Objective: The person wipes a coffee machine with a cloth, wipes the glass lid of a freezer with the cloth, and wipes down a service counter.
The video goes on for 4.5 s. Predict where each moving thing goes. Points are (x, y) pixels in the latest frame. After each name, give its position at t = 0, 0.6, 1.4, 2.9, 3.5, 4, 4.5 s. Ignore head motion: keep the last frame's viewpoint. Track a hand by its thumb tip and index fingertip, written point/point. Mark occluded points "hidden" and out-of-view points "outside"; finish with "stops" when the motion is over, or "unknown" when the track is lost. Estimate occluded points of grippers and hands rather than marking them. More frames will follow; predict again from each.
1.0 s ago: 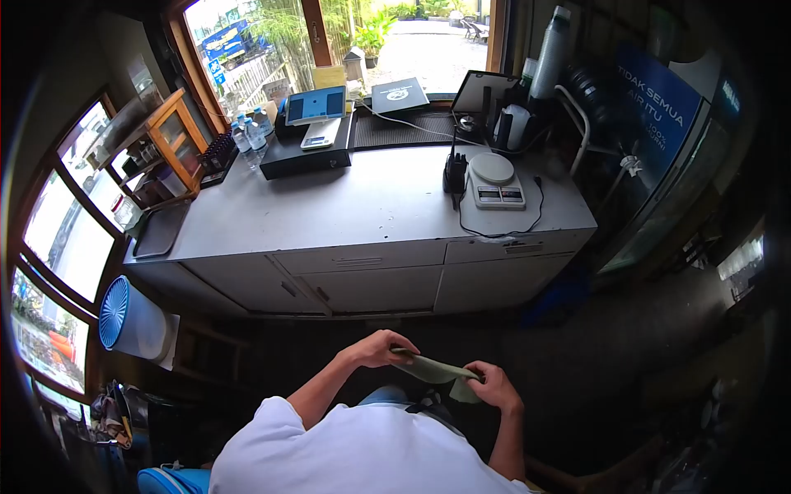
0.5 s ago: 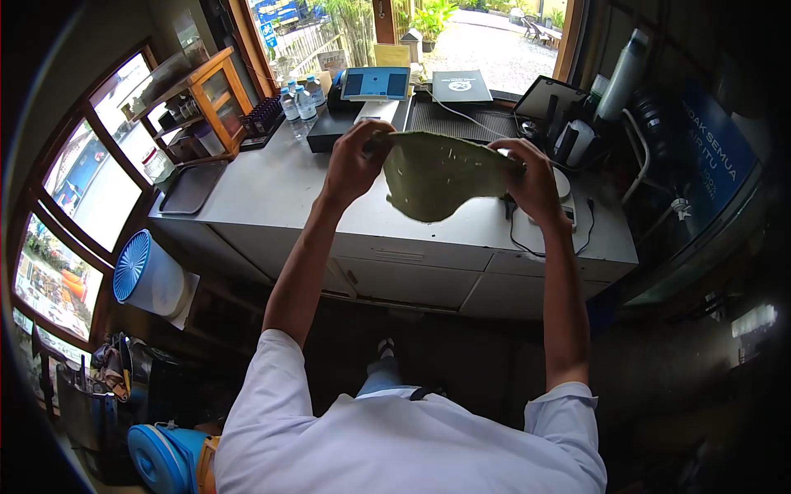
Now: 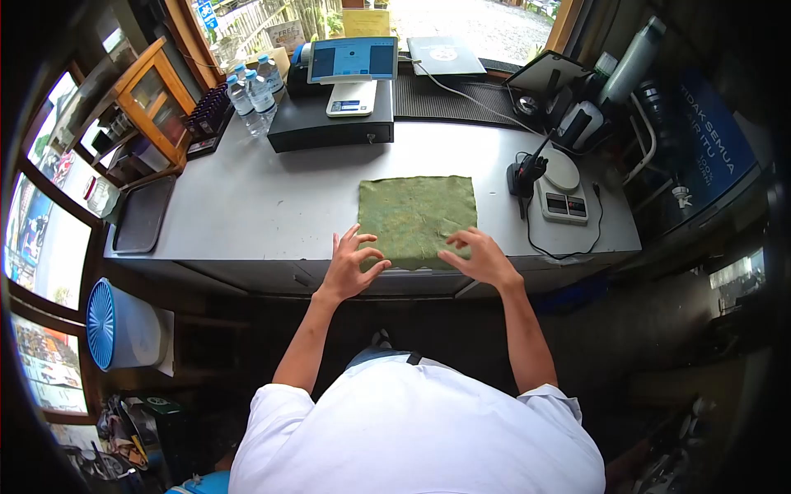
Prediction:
green cloth: (417, 221) (440, 192) (405, 209) (268, 215) (266, 214) (267, 214) (279, 214)
left hand: (385, 265)/(378, 261) (337, 216)/(323, 198) (318, 219)/(301, 204) (276, 224)/(277, 197) (275, 224)/(276, 196) (274, 224)/(277, 197) (295, 218)/(292, 190)
right hand: (444, 255)/(449, 244) (418, 174)/(438, 157) (388, 214)/(388, 197) (381, 328)/(379, 334) (368, 312)/(367, 319) (369, 340)/(369, 348) (314, 265)/(314, 279)

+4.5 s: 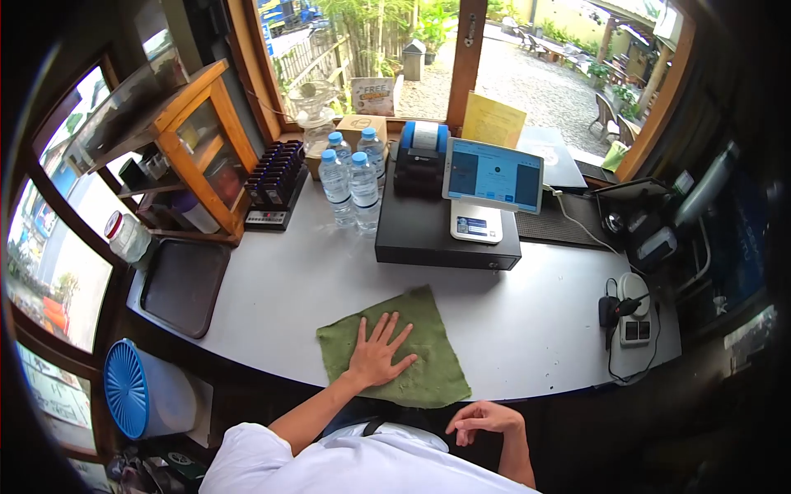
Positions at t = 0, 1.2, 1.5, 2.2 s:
green cloth: (394, 351) (302, 334) (283, 329) (292, 322)
right hand: (456, 426)/(448, 433) (94, 376)/(80, 368) (96, 371)/(85, 359) (250, 312)/(253, 306)

